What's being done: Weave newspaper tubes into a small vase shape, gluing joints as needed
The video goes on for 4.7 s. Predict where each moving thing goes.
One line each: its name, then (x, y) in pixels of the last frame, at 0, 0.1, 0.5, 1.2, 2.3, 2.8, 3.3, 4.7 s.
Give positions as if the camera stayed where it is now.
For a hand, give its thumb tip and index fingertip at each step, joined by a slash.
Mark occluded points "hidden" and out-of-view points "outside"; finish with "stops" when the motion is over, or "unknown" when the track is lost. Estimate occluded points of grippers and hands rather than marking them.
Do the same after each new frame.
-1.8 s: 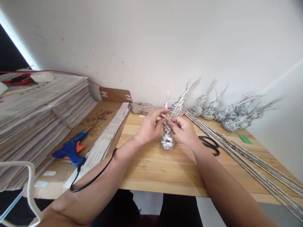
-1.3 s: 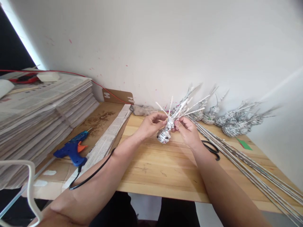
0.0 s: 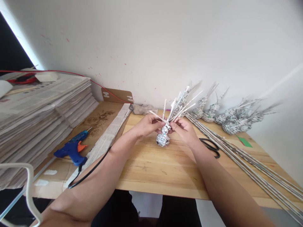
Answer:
left hand: (169, 125)/(168, 125) (169, 124)/(167, 124) (166, 121)/(164, 123) (164, 124)/(166, 122) (165, 119)/(163, 118) (167, 126)/(167, 123) (168, 125)/(166, 121) (168, 116)/(166, 117)

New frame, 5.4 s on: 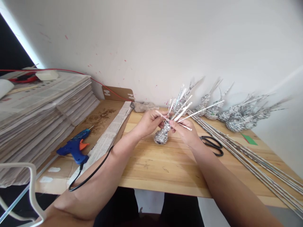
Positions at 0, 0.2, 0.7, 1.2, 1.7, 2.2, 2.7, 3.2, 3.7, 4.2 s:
left hand: (171, 118)/(172, 118) (169, 118)/(171, 116) (171, 118)/(169, 120) (172, 120)/(165, 120) (169, 118)/(163, 118) (169, 121)/(164, 119) (172, 125)/(167, 122) (171, 125)/(166, 122) (172, 125)/(167, 124) (168, 119)/(168, 124)

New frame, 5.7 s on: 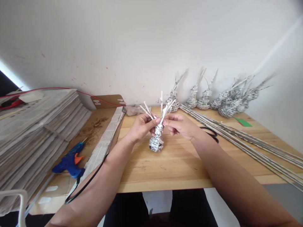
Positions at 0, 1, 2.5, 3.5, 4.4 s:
woven newspaper vase with loose tube ends: (157, 136) (162, 134) (160, 129) stops
left hand: (163, 121)/(159, 120) (161, 119)/(158, 121) (160, 117)/(157, 120) (157, 116)/(155, 118) (157, 115)/(158, 120)
right hand: (162, 121)/(164, 124) (163, 117)/(167, 118) (163, 117)/(166, 118) (164, 117)/(162, 117) (160, 119)/(163, 121)

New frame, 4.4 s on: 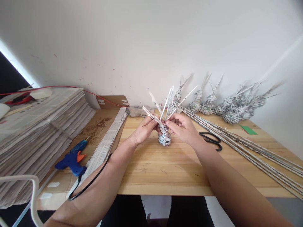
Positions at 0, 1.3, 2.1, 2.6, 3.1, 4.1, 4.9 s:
woven newspaper vase with loose tube ends: (164, 133) (164, 133) (165, 134) (168, 136) (169, 138) (165, 135) (170, 138)
left hand: (161, 118)/(161, 123) (163, 125)/(166, 120) (162, 123)/(162, 123) (164, 125)/(163, 125) (168, 129)/(163, 126) (164, 126)/(163, 126) (171, 131)/(172, 131)
right hand: (164, 122)/(167, 124) (165, 123)/(168, 125) (168, 119)/(166, 119) (169, 116)/(171, 117) (166, 121)/(170, 124) (166, 123)/(166, 124) (170, 128)/(172, 133)

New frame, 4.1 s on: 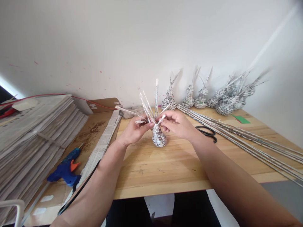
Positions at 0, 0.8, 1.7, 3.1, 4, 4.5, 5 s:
left hand: (156, 125)/(155, 125) (163, 129)/(164, 129) (162, 129)/(161, 128) (155, 122)/(154, 123) (155, 124)/(154, 125) (154, 121)/(153, 124) (154, 122)/(153, 123)
right hand: (158, 121)/(158, 122) (162, 126)/(164, 131) (162, 119)/(164, 121) (155, 125)/(158, 124) stops

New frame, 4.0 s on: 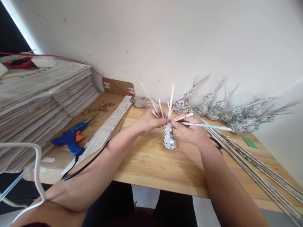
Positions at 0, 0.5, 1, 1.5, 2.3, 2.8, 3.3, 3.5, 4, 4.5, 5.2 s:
woven newspaper vase with loose tube ends: (169, 134) (170, 135) (166, 135) (167, 138) (169, 140) (170, 141) (170, 138) (170, 138) (168, 136) (165, 138) (164, 136)
right hand: (172, 122)/(172, 124) (173, 121)/(172, 121) (171, 123)/(172, 123) (171, 121)/(174, 122) (172, 120)/(174, 123) (172, 119)/(173, 122) (173, 117)/(177, 123) (174, 116)/(175, 120) (173, 116)/(174, 119) (166, 130)/(171, 127) (169, 129)/(172, 128)

